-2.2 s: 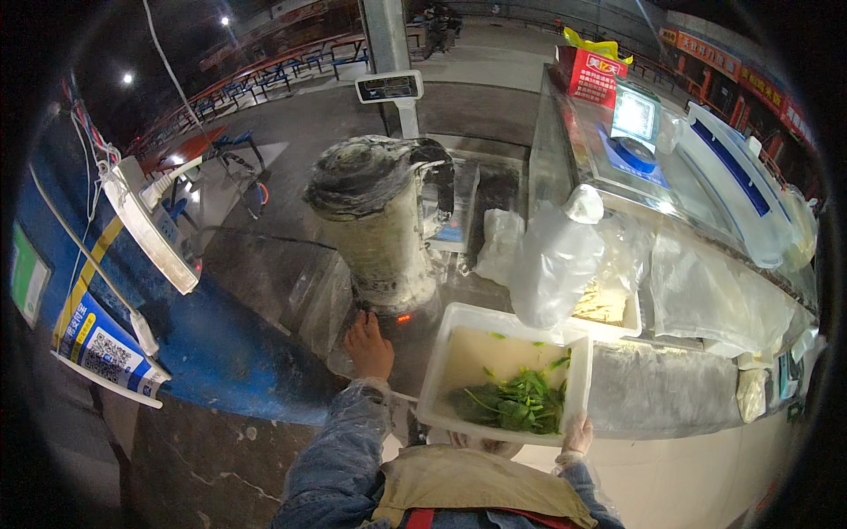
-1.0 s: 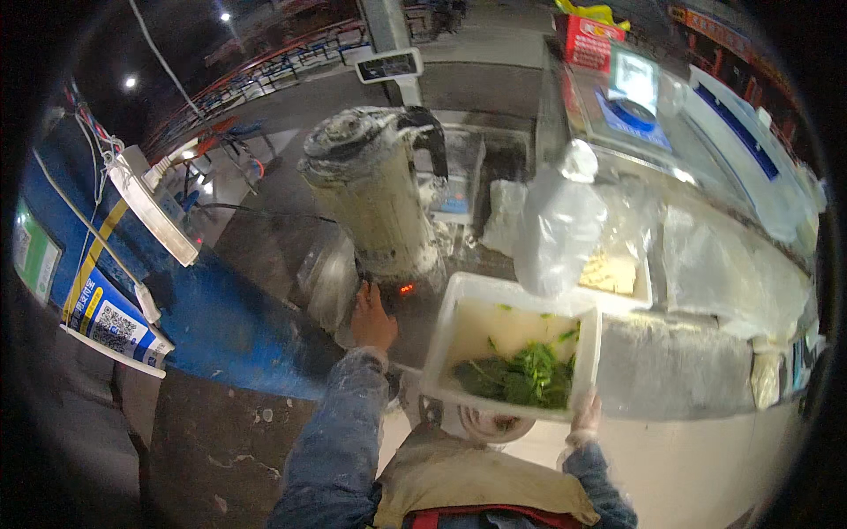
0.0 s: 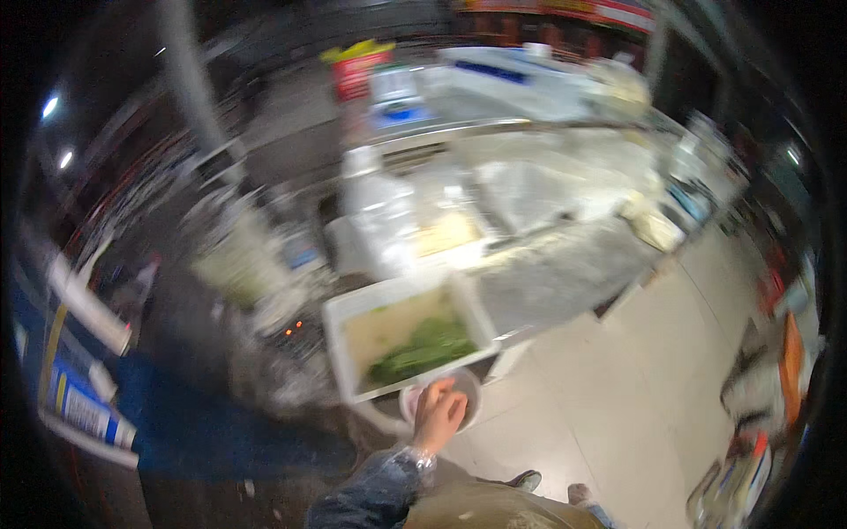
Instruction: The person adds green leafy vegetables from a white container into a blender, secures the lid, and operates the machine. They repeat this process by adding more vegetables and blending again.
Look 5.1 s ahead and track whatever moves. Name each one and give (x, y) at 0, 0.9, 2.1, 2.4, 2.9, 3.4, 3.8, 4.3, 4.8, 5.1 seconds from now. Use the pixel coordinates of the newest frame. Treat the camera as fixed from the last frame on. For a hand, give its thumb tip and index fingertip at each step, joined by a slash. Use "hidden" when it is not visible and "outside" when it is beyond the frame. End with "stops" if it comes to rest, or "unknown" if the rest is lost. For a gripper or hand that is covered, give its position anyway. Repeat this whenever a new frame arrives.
black-handled scissors: hidden hidden hidden (697, 210) (710, 219) (703, 269) (670, 307) (601, 368) (573, 343) (538, 373)
left hand: (463, 402)/(460, 397) (633, 337)/(628, 331) (701, 225)/(699, 225) (693, 223)/(690, 223) (703, 290)/(699, 296) (698, 388)/(695, 394) (687, 407)/(681, 413) (672, 462)/(673, 462) outside outside
right hand: (570, 488)/(568, 493) (661, 418)/(655, 426) (708, 289)/(708, 292) (706, 226)/(705, 226) (705, 222)/(701, 222) (699, 274)/(691, 271) (678, 304)/(669, 302) (619, 356)/(612, 353) (598, 343)/(592, 333) (565, 370)/(558, 362)

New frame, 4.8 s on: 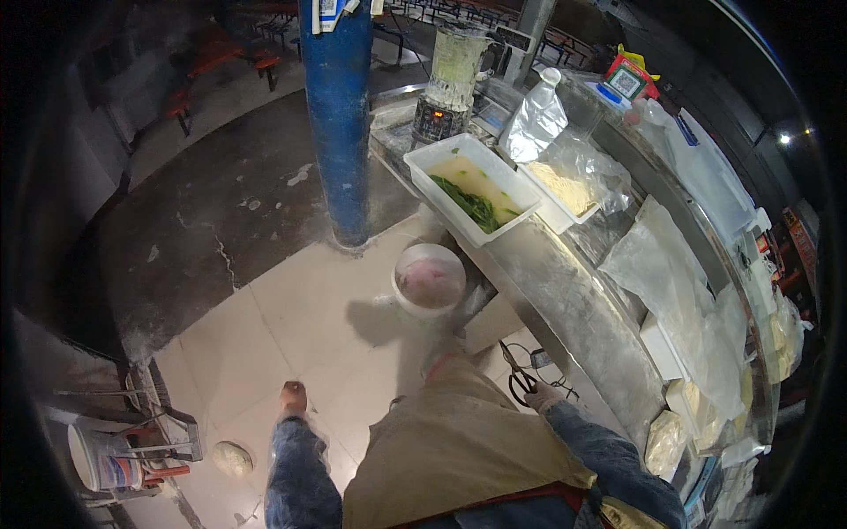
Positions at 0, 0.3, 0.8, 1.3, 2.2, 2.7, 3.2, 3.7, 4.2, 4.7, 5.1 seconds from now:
black-handled scissors: (519, 378) (478, 354) (454, 315) (433, 294) (433, 294) (433, 294) (433, 294) (433, 294) (433, 294) hidden hidden
left hand: (299, 383)/(296, 384) (302, 377)/(300, 380) (280, 450)/(281, 454) (281, 423)/(279, 429) (288, 302)/(287, 306) (303, 272)/(301, 275) (370, 194)/(371, 199) (401, 124)/(405, 124) (487, 19)/(487, 16) (494, 31)/(492, 27) (498, 33)/(497, 24)
right hand: (525, 397)/(534, 392) (488, 367)/(494, 363) (460, 318)/(469, 316) (421, 324)/(427, 329) (437, 324)/(440, 328) (396, 225)/(397, 229) (393, 216)/(393, 225) (411, 308)/(411, 315) (424, 341)/(422, 346) (397, 362)/(396, 368) (405, 336)/(402, 340)

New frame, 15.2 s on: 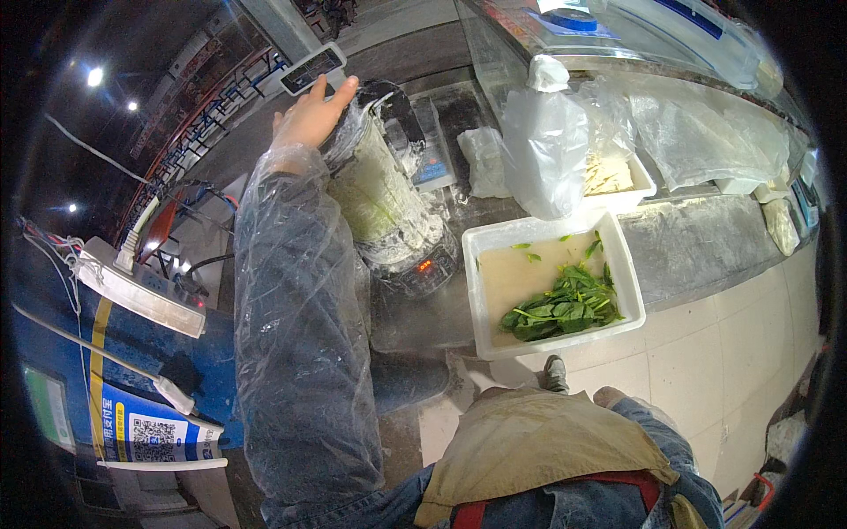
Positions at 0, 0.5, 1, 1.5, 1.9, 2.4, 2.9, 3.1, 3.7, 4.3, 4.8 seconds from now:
black blender lid: (337, 134) (337, 134) (337, 134) (337, 134) (337, 134) (337, 134) (337, 134) (337, 134) (337, 134) (337, 134) (314, 153)
right hand: (596, 403)/(597, 406) (597, 403)/(596, 406) (594, 408)/(595, 406) (594, 405)/(593, 406) (592, 401)/(592, 404) (599, 380)/(599, 376) (607, 369)/(606, 368) (600, 369)/(597, 369) (561, 358)/(556, 348) (394, 151)/(398, 126) (384, 150)/(386, 143)

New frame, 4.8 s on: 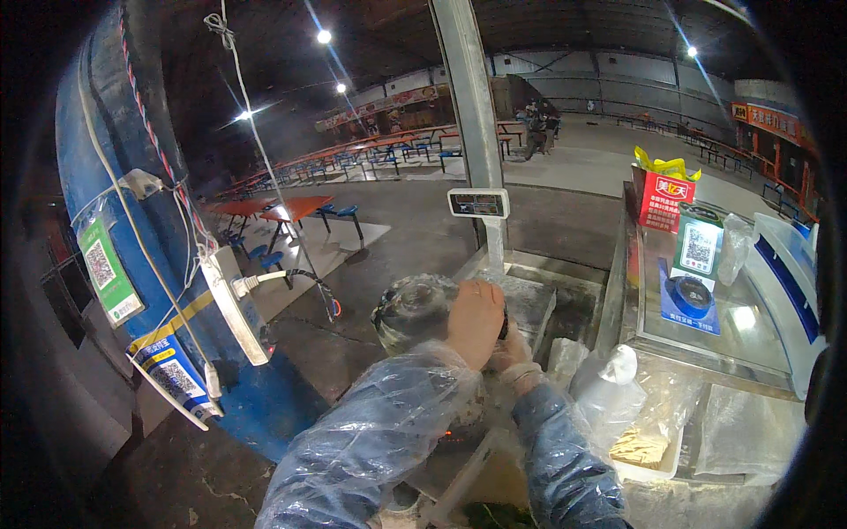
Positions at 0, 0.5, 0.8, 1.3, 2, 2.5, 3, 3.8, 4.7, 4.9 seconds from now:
black blender lid: (418, 311) (421, 310) (418, 306) (385, 272) (355, 448) (359, 451) (360, 450) (360, 451) (350, 436) (322, 402)
bunch of green leafy vegetables: hidden hidden hidden (423, 315) (398, 332) (430, 332) (433, 332) (431, 336) (417, 314) (417, 314)
left hand: (484, 310)/(485, 293) (492, 317)/(496, 304) (486, 326)/(491, 314) (396, 241)/(379, 209) (311, 452)/(298, 445) (313, 449)/(298, 451) (331, 452)/(313, 444) (330, 454)/(315, 443) (313, 442)/(300, 430) (291, 430)/(261, 417)
right hand: (481, 326)/(489, 318) (483, 335)/(497, 317) (477, 336)/(492, 314) (485, 331)/(497, 318) (418, 329)/(402, 328) (454, 328)/(433, 303) (451, 306)/(440, 300) (461, 337)/(460, 336) (434, 283)/(431, 275) (454, 355)/(443, 344)

